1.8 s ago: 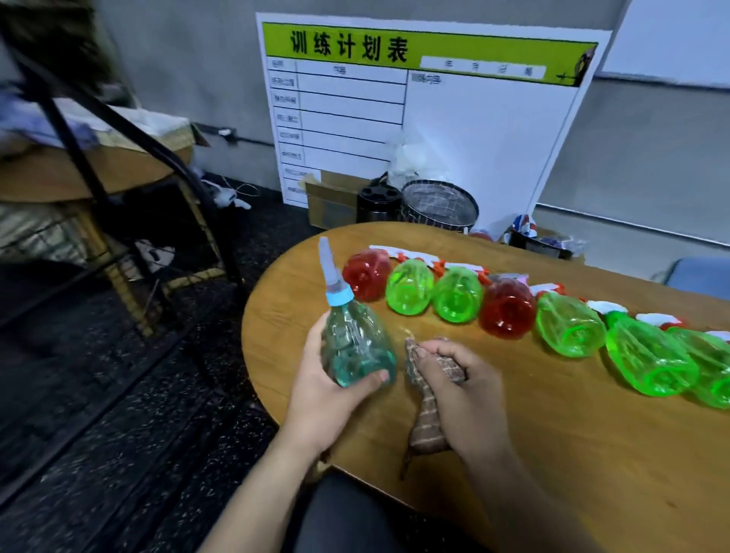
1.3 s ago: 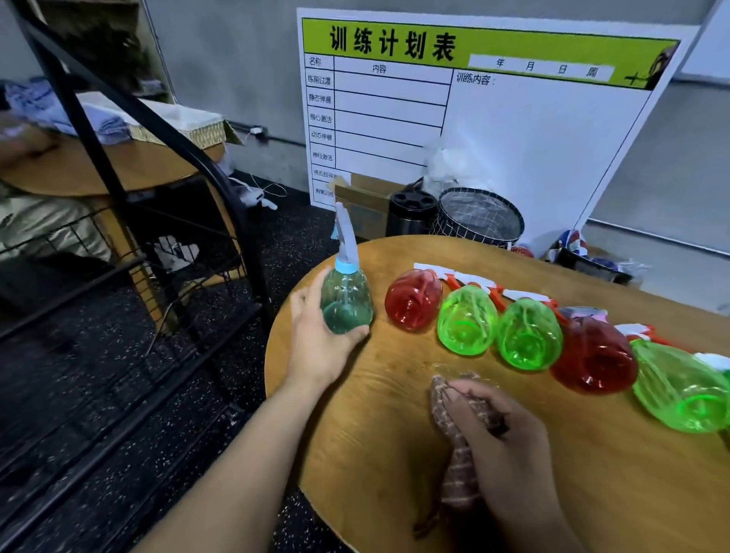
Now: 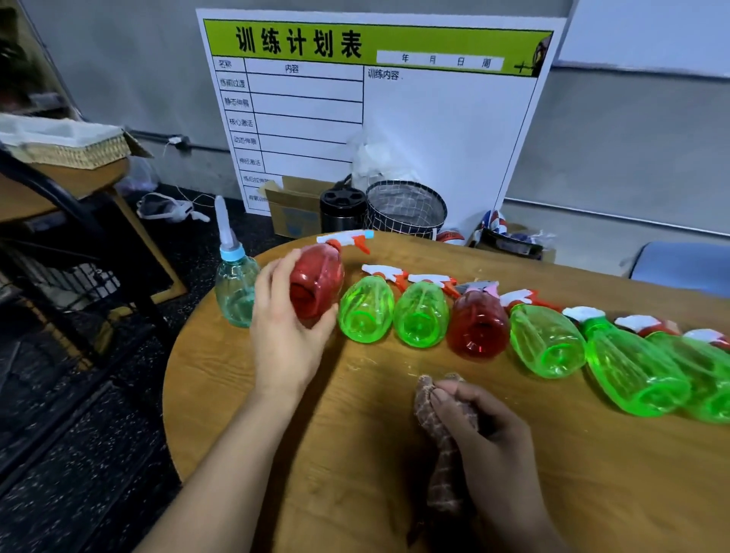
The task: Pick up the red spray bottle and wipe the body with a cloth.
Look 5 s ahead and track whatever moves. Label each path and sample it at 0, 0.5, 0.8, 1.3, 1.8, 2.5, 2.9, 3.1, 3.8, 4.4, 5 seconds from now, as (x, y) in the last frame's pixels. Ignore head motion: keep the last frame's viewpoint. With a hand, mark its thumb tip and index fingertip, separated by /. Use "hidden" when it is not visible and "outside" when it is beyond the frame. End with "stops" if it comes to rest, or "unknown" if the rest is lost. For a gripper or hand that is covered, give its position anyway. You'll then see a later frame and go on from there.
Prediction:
red spray bottle: (317, 277) (613, 468) (640, 516) (608, 525) (598, 518) (600, 519) (592, 535) (578, 508) (604, 527) (591, 513) (589, 506)
brown checked cloth: (443, 445) outside outside (692, 517) (595, 552) outside (638, 513) outside (658, 534) outside outside
left hand: (335, 310)/(299, 252) outside/(558, 450) outside/(598, 473) (625, 551)/(569, 448) (545, 509)/(558, 439) (548, 503)/(559, 443) (555, 514)/(563, 450) (510, 492)/(550, 449) (585, 524)/(573, 447) (566, 502)/(574, 450) (562, 500)/(562, 441)
right hand: (437, 402)/(433, 395) (657, 504)/(627, 466) outside/(694, 493) (677, 472)/(656, 438) outside/(549, 540) outside (620, 482)/(586, 430) outside/(574, 533) (663, 466)/(629, 423) outside/(619, 541) outside

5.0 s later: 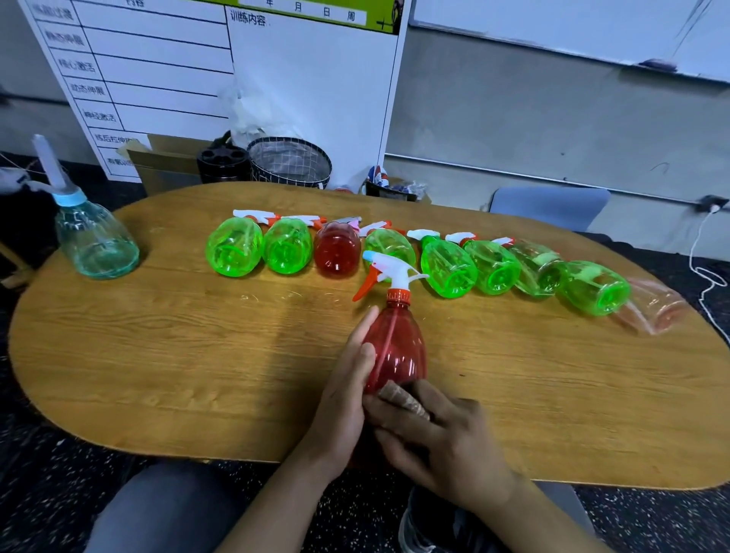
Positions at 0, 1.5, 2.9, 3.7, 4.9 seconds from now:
brown checked cloth: (400, 400) (435, 365) (406, 365) (427, 402) (397, 408)
left hand: (374, 343)/(380, 309) (387, 355)/(394, 320) (378, 355)/(389, 324) (408, 368)/(389, 323) (369, 348)/(383, 318)
right hand: (383, 423)/(371, 396) (447, 335)/(439, 315) (409, 332)/(400, 306) (439, 362)/(430, 342) (381, 429)/(365, 403)

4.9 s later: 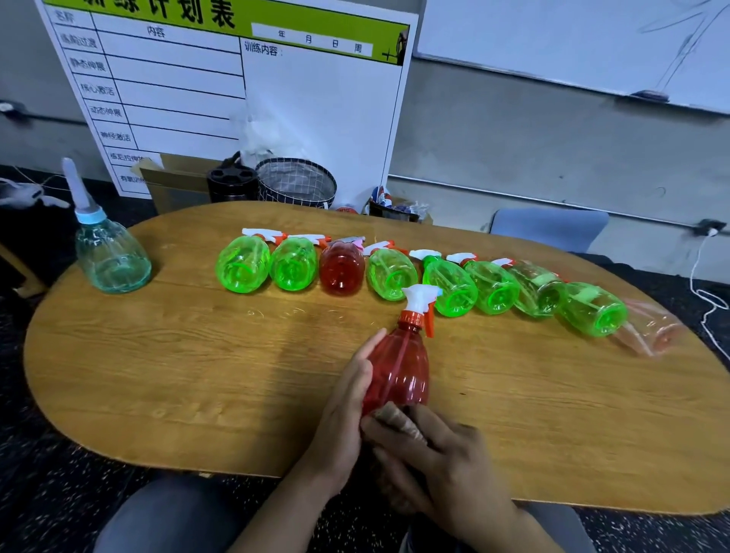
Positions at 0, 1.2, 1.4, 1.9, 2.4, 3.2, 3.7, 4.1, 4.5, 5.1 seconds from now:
brown checked cloth: (398, 424) (403, 416) (405, 424) (442, 416) (433, 419) (405, 427) (396, 418) (414, 371) (401, 424) (454, 412)
left hand: (371, 364)/(385, 336) (370, 360)/(384, 335) (372, 360)/(386, 334) (412, 382)/(393, 333) (383, 368)/(392, 335) (368, 358)/(384, 331) (370, 361)/(384, 336) (378, 365)/(392, 339) (371, 362)/(386, 336) (411, 381)/(391, 332)
right hand: (382, 445)/(367, 419) (394, 414)/(383, 382) (393, 441)/(377, 414) (454, 389)/(448, 369) (447, 393)/(440, 371) (391, 447)/(375, 417) (397, 408)/(386, 378) (422, 336)/(413, 315) (382, 442)/(370, 416) (464, 379)/(446, 367)

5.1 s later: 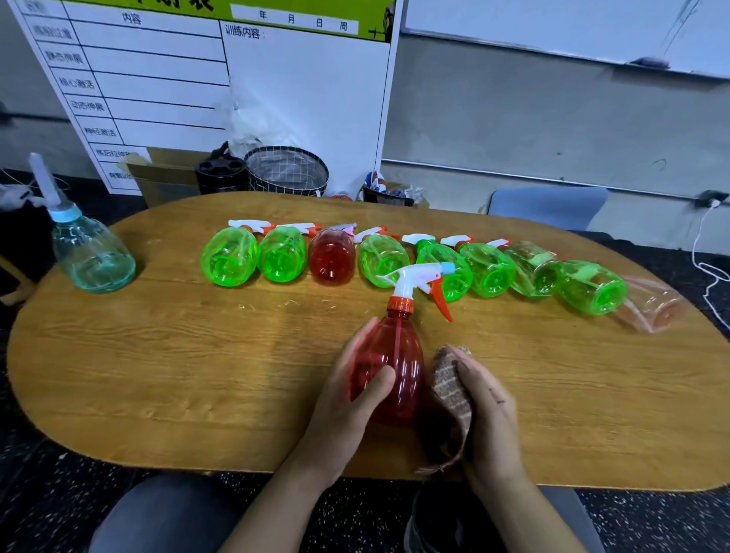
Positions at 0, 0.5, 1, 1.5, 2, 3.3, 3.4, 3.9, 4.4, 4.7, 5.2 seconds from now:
brown checked cloth: (448, 399) (436, 387) (394, 416) (393, 379) (399, 366) (422, 338) (416, 338) (417, 357) (406, 402) (399, 370) (414, 416)
left hand: (402, 370)/(382, 320) (379, 355)/(385, 322) (364, 349)/(374, 317) (369, 357)/(380, 325) (372, 356)/(383, 325) (373, 354)/(383, 320) (368, 355)/(380, 322) (369, 354)/(384, 322) (362, 352)/(376, 321) (367, 355)/(379, 329) (393, 362)/(383, 324)
right hand: (457, 366)/(440, 354) (445, 350)/(434, 334) (393, 406)/(382, 373) (399, 351)/(387, 327) (408, 328)/(395, 309) (428, 322)/(418, 306) (404, 338)/(398, 317) (416, 348)/(403, 316) (393, 420)/(375, 390) (400, 341)/(390, 315) (418, 397)/(406, 369)

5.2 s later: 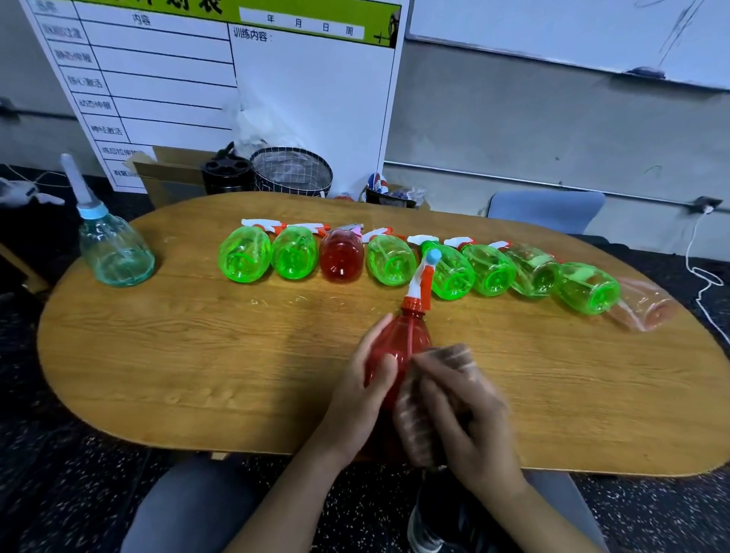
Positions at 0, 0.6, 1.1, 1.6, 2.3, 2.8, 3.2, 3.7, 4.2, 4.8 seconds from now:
red spray bottle: (401, 348) (398, 347) (392, 345) (389, 351) (387, 344) (391, 358) (380, 382) (398, 379) (403, 381) (404, 383)
brown checked cloth: (424, 401) (433, 395) (392, 378) (412, 353) (420, 353) (434, 361) (416, 336) (452, 324) (439, 303) (431, 307)
left hand: (406, 352)/(394, 318) (377, 347)/(386, 316) (368, 339)/(382, 316) (371, 339)/(388, 316) (411, 354)/(380, 316) (418, 390)/(388, 325) (404, 419)/(375, 347) (410, 426)/(395, 350) (424, 432)/(400, 352) (422, 429)/(406, 354)
right hand: (428, 385)/(417, 359) (440, 351)/(431, 339) (379, 377)/(369, 353) (409, 316)/(398, 296) (417, 337)/(423, 315) (426, 334)/(428, 318) (402, 332)/(399, 312) (440, 310)/(439, 292) (427, 297)/(432, 278) (416, 304)/(421, 284)

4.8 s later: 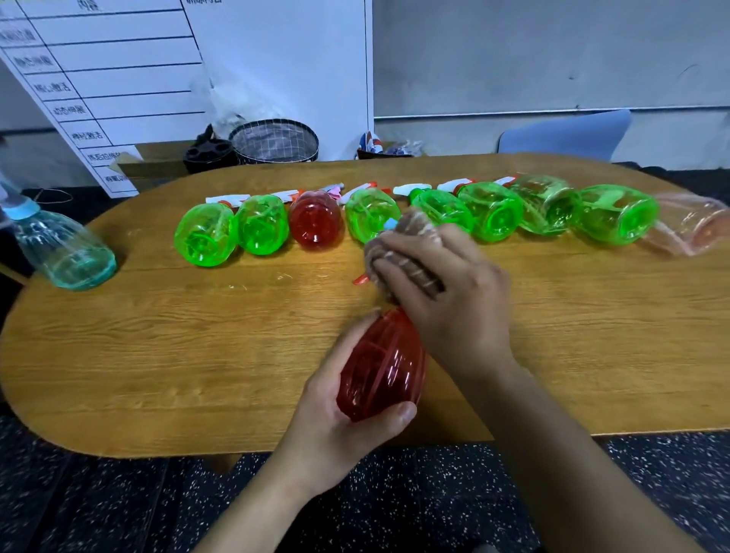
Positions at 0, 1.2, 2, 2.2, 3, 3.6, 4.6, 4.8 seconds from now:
red spray bottle: (387, 356) (384, 350) (377, 341) (359, 331) (363, 324) (353, 320) (369, 333) (375, 333)
brown checked cloth: (405, 259) (436, 284) (451, 300) (455, 300) (407, 320) (399, 326) (402, 275) (431, 260)
left hand: (413, 408)/(386, 320) (400, 411)/(377, 321) (403, 403)/(370, 313) (398, 388)/(349, 300) (357, 333)/(344, 293) (352, 332)/(332, 286) (399, 371)/(362, 292) (402, 376)/(368, 295)
right hand: (384, 257)/(389, 232) (413, 256)/(413, 238) (424, 272)/(422, 263) (441, 258)/(437, 254) (396, 283)/(385, 282) (385, 286)/(378, 281) (386, 273)/(383, 250) (412, 256)/(412, 231)

